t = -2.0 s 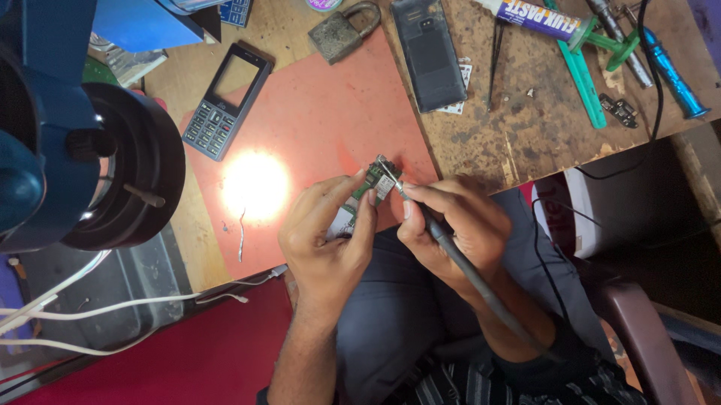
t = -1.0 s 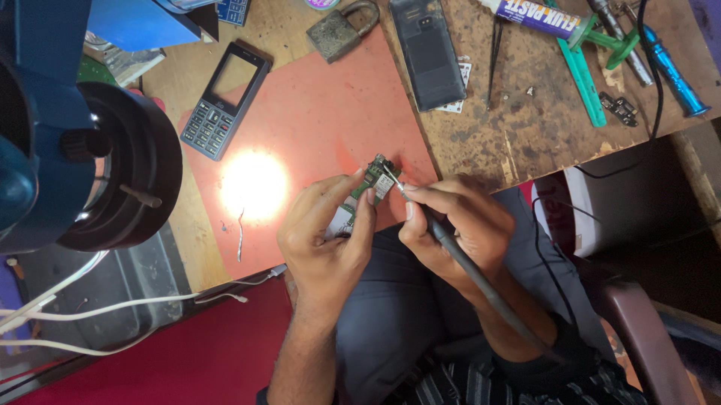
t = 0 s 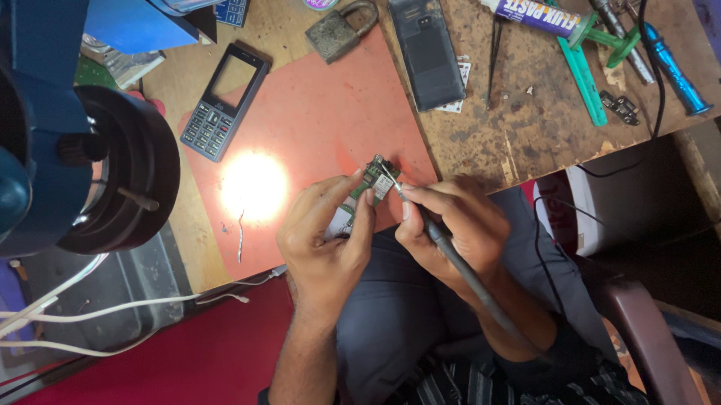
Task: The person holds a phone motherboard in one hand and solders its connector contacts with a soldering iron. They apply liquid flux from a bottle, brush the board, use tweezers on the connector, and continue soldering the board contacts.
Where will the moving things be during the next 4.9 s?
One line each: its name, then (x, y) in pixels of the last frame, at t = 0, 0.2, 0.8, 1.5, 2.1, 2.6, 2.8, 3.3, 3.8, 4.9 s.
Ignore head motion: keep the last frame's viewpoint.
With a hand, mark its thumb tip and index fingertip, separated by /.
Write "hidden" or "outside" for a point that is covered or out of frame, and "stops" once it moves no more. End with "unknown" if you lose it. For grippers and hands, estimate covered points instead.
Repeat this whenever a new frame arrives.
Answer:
green phone motherboard: (357, 192) (357, 192) (358, 192) (358, 193) (358, 192) (376, 225) (388, 244) (398, 259) (397, 256) (353, 201)
black-handled soldering iron: (446, 246) (443, 247) (447, 247) (446, 247) (452, 247) (484, 243) (486, 246) (486, 245) (488, 245) (440, 249)
left hand: (366, 195)/(355, 171) (366, 196)/(356, 170) (367, 194)/(356, 170) (366, 195)/(356, 171) (366, 194)/(356, 171) (369, 218)/(357, 190) (385, 243)/(367, 213) (394, 257)/(371, 223) (396, 252)/(373, 218) (359, 203)/(349, 179)
right hand: (405, 200)/(410, 185) (403, 202)/(407, 186) (404, 199)/(409, 185) (402, 202)/(405, 185) (408, 202)/(413, 187) (456, 199)/(459, 180) (456, 199)/(461, 181) (457, 198)/(462, 179) (457, 197)/(463, 180) (401, 206)/(406, 192)

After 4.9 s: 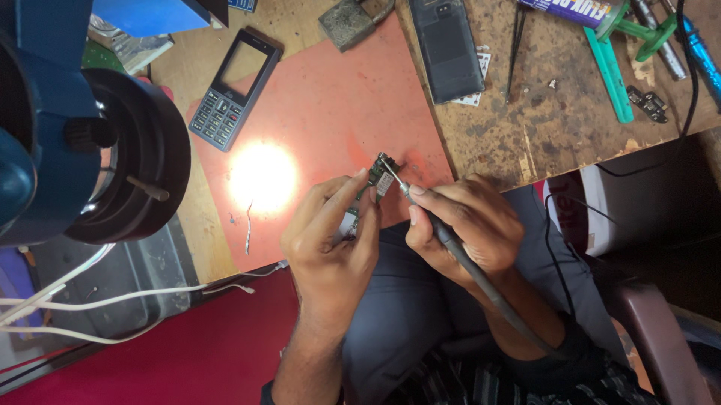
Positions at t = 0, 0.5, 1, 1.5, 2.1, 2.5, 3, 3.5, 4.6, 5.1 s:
black-handled soldering iron: (454, 245) (456, 244) (461, 243) (460, 243) (458, 242) (456, 242) (455, 241) (471, 238) (464, 242) (463, 243)
right hand: (414, 200)/(420, 186) (411, 199)/(414, 183) (415, 201)/(421, 184) (414, 201)/(418, 182) (413, 200)/(413, 183) (412, 201)/(413, 179) (412, 200)/(412, 183) (430, 194)/(438, 180) (416, 201)/(419, 182) (419, 199)/(422, 181)

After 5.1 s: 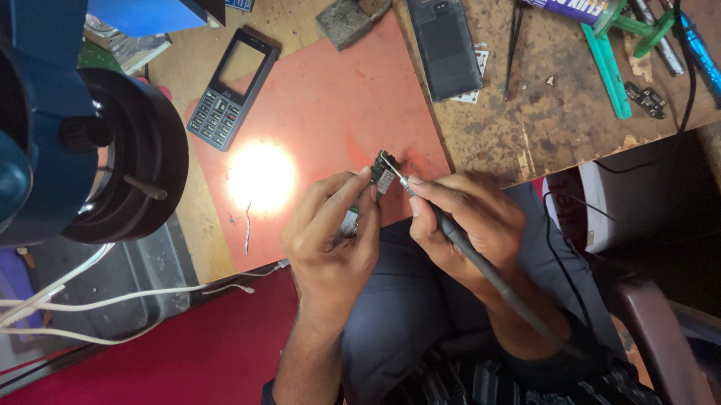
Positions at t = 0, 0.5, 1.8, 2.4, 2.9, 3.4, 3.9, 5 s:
green phone motherboard: (365, 192) (349, 185) (389, 165) stops
black-handled soldering iron: (461, 241) (459, 246) (441, 285) (431, 283) (430, 280) stops
left hand: (370, 192)/(364, 169) (341, 184)/(274, 139) (340, 183)/(333, 171) stops
right hand: (417, 198)/(420, 180) (401, 229)/(419, 191) (396, 243)/(397, 238) (388, 237)/(389, 232) stops

